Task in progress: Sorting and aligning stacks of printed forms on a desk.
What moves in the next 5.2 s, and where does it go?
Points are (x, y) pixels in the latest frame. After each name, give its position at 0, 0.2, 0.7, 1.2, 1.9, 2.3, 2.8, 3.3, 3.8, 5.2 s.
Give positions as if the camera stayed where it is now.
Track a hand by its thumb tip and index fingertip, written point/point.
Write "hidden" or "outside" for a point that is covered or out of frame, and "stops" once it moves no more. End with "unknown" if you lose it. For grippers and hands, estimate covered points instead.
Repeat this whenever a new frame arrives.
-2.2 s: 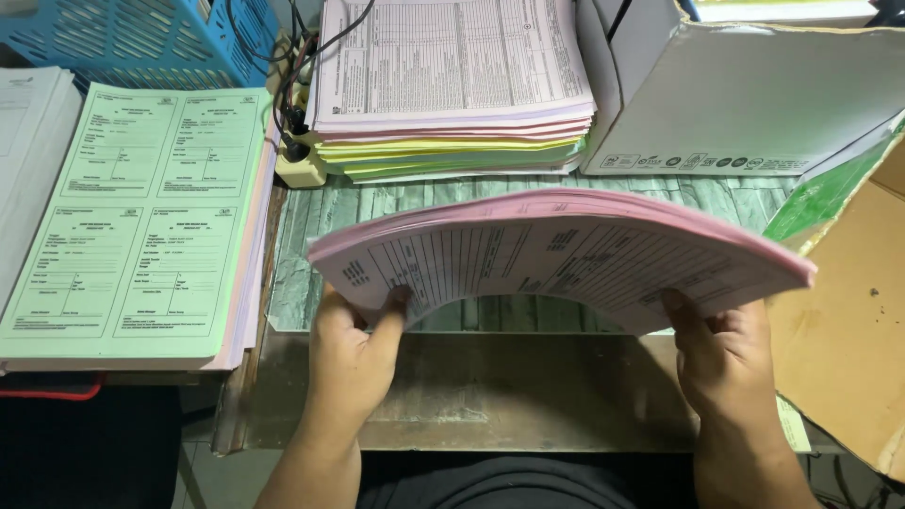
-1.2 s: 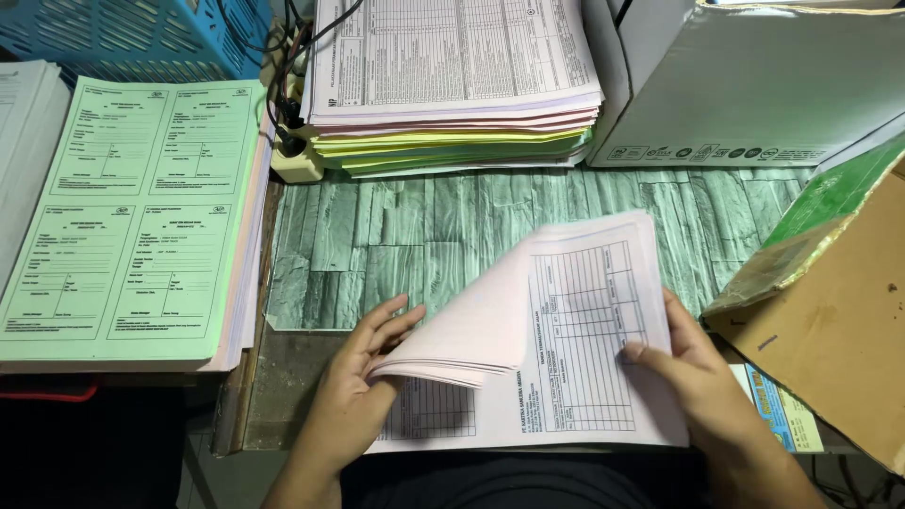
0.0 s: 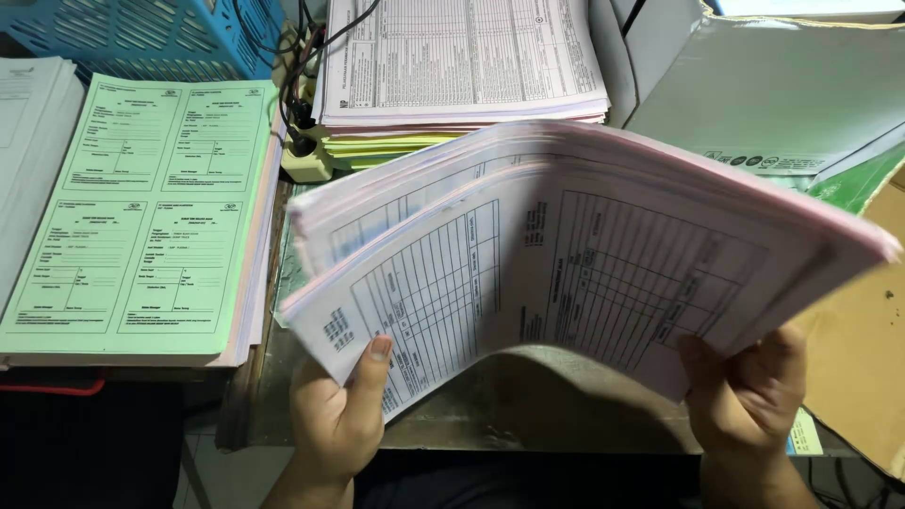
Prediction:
thin stack of pink printed forms: (534, 254) (526, 256) (549, 252) (536, 244) (493, 246) (488, 277) (619, 249) (509, 312) (500, 318) (523, 352)
left hand: (384, 348)/(386, 317) (396, 358)/(353, 297) (397, 311)/(375, 279) (403, 305)/(346, 271) (359, 296)/(371, 236) (420, 275)/(419, 243) (453, 347)/(464, 301) (413, 326)/(413, 296) (393, 317)/(393, 279) (418, 399)/(449, 336)
right hand: (690, 348)/(736, 312) (699, 339)/(756, 291) (697, 306)/(718, 278) (706, 318)/(744, 273) (635, 310)/(631, 286) (638, 376)/(624, 334) (695, 289)/(714, 243) (652, 320)/(629, 286) (631, 330)/(619, 313) (646, 365)/(627, 310)

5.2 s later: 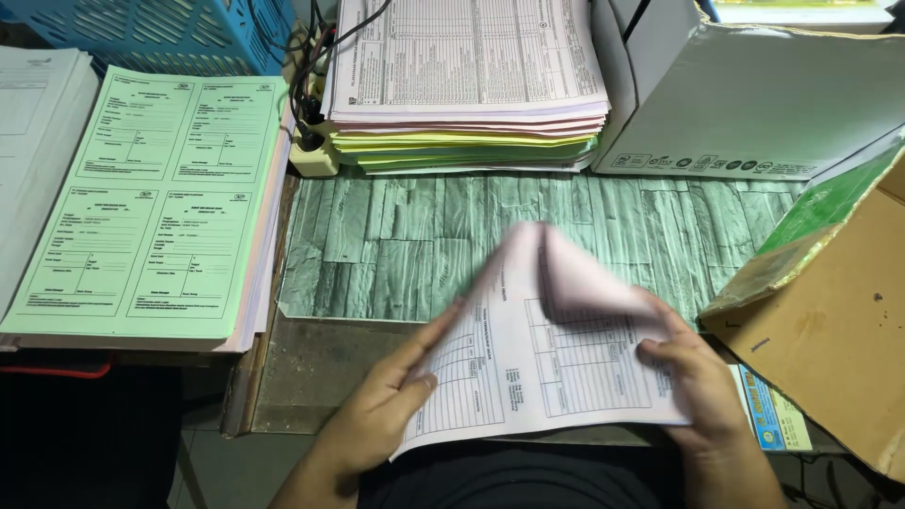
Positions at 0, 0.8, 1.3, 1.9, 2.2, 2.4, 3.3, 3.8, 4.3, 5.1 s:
thin stack of pink printed forms: (523, 342) (511, 327) (512, 321) (514, 336) (517, 338) (523, 335) (510, 337) (537, 232) (536, 248) (538, 219)
left hand: (421, 385)/(452, 324) (411, 353)/(428, 314) (408, 302)/(415, 278) (412, 332)/(426, 313) (407, 318)/(405, 269) (420, 303)/(418, 266) (406, 308)/(414, 286) (403, 310)/(345, 242) (408, 289)/(338, 246) (419, 259)/(380, 222)
right hand: (643, 358)/(625, 306) (642, 356)/(638, 300) (633, 330)/(634, 289) (637, 349)/(622, 282) (642, 337)/(630, 290) (634, 313)/(627, 276) (628, 339)/(606, 276) (728, 312)/(766, 262) (717, 278)/(750, 252) (686, 263)/(715, 221)

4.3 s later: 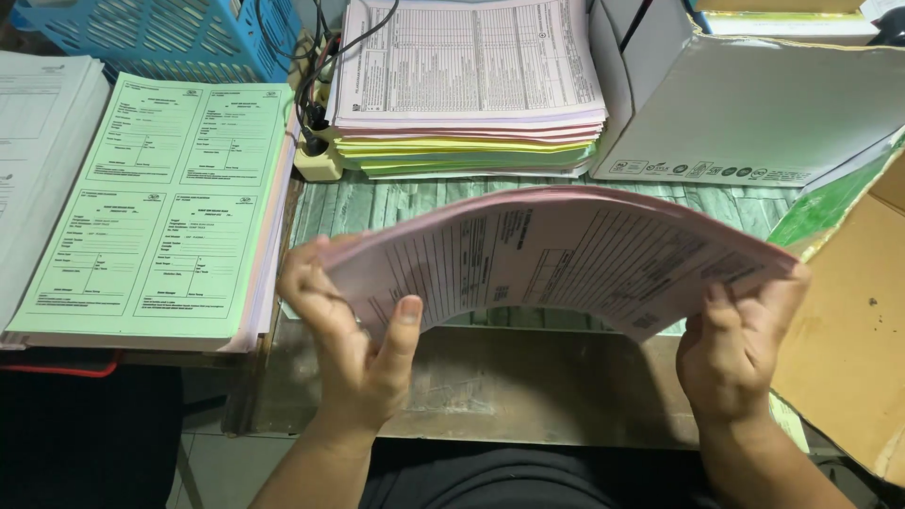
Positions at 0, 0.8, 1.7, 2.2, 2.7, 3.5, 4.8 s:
thin stack of pink printed forms: (532, 252) (534, 224) (539, 235) (538, 238) (529, 225) (533, 233) (526, 240)
left hand: (407, 292)/(339, 250) (418, 263)/(380, 227) (424, 270)/(384, 239) (409, 263)/(385, 238) (399, 264)/(385, 242) (397, 265)/(379, 246) (388, 260)/(375, 240)
right hand: (709, 282)/(740, 256) (678, 267)/(707, 227) (680, 278)/(709, 234) (683, 275)/(709, 236) (635, 312)/(663, 302) (716, 294)/(745, 289) (676, 274)/(685, 249)

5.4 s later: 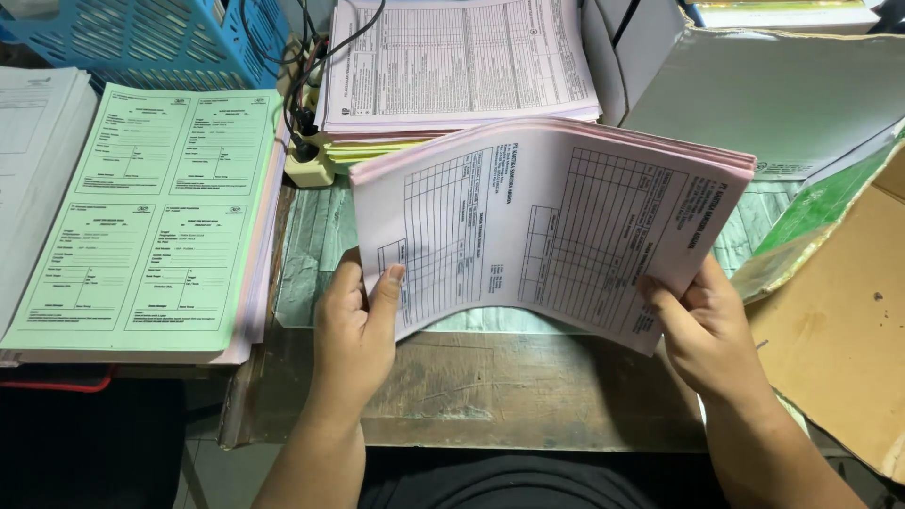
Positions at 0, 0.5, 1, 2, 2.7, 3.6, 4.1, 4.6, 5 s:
thin stack of pink printed forms: (523, 223) (507, 322) (502, 328) (497, 332) (504, 340) (537, 262) (543, 240) (534, 230) (516, 309)
left hand: (397, 272)/(395, 276) (408, 328)/(411, 290) (400, 338)/(408, 289) (403, 321)/(412, 291) (398, 314)/(411, 291) (393, 323)/(369, 303) (413, 312)/(371, 276) (407, 285)/(395, 293) (406, 316)/(400, 275)
right hand: (650, 287)/(646, 261) (627, 344)/(608, 291) (613, 369)/(595, 307) (627, 358)/(602, 316) (622, 334)/(611, 280) (717, 297)/(733, 274) (705, 304)/(736, 267) (662, 289)/(664, 257) (646, 321)/(637, 288)

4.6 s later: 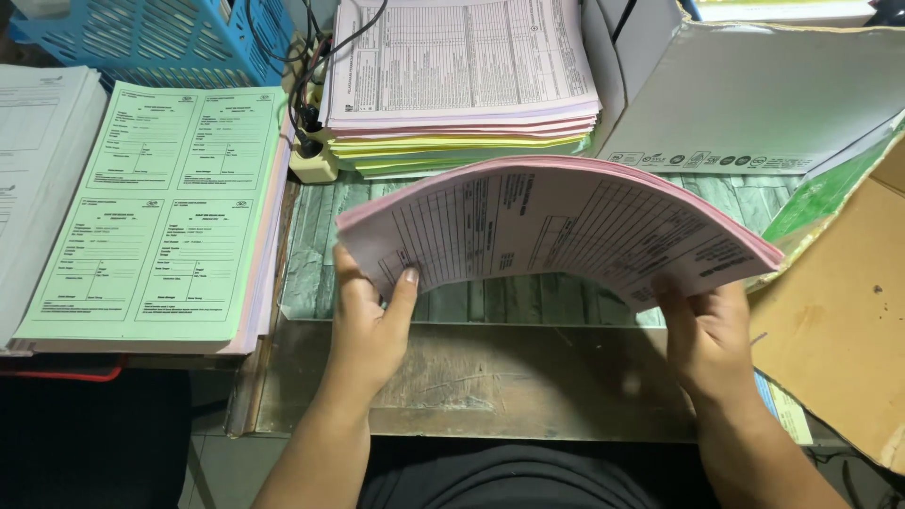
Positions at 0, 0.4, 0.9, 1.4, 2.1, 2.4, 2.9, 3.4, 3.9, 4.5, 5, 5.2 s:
thin stack of pink printed forms: (534, 223) (517, 301) (507, 338) (504, 339) (517, 309) (530, 304) (535, 291) (508, 347) (504, 337) (514, 370) (529, 287) (526, 299)
left hand: (410, 277)/(398, 285) (409, 308)/(403, 268) (412, 361)/(416, 302) (402, 342)/(414, 306) (393, 339)/(378, 303) (409, 344)/(367, 296) (405, 340)/(406, 332) (409, 350)/(416, 307) (395, 352)/(413, 308) (409, 343)/(424, 333) (392, 366)/(367, 309) (388, 336)/(383, 318)
right hand: (660, 282)/(663, 250) (646, 314)/(637, 282) (628, 327)/(620, 296) (628, 346)/(622, 295) (675, 345)/(683, 325) (671, 337)/(689, 343) (650, 344)/(647, 328) (627, 380)/(607, 315) (620, 386)/(610, 311) (630, 395)/(598, 342) (680, 351)/(710, 307) (683, 334)/(701, 307)

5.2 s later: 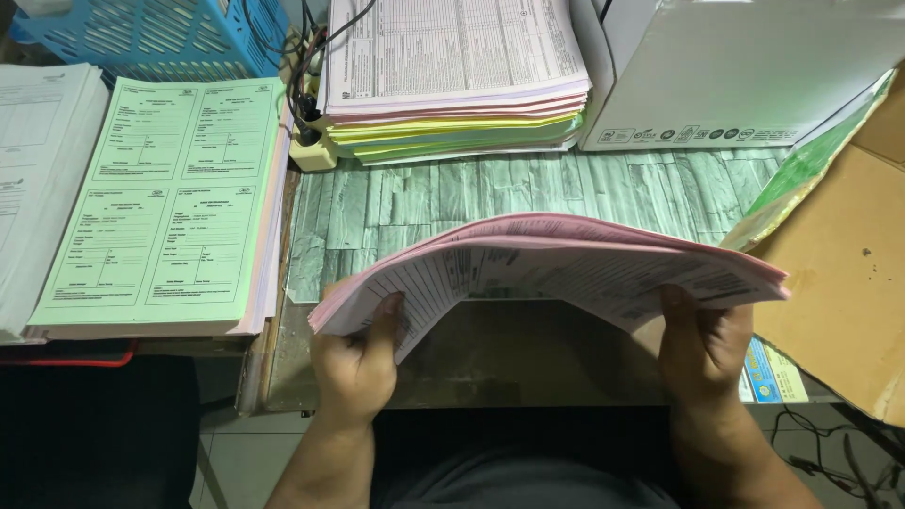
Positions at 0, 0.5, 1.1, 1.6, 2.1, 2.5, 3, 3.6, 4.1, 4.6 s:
thin stack of pink printed forms: (523, 263) (525, 282) (469, 211) (560, 233) (582, 206) (605, 194) (621, 169) (544, 131) (535, 139) (527, 147)
left hand: (391, 304)/(385, 287) (344, 262)/(375, 244) (375, 240)/(342, 202) (455, 243)/(451, 217) (471, 210)/(459, 198) (480, 249)/(491, 245) (431, 247)/(410, 222) (404, 158)/(396, 139) (411, 158)/(399, 160) (414, 162)/(399, 157)
right hand: (676, 291)/(692, 264) (675, 271)/(673, 227) (598, 309)/(601, 290) (633, 279)/(636, 239) (660, 246)/(721, 205) (705, 207)/(725, 172) (743, 251)/(768, 227) (669, 184)/(695, 129) (693, 164)/(705, 154) (656, 161)/(666, 130)

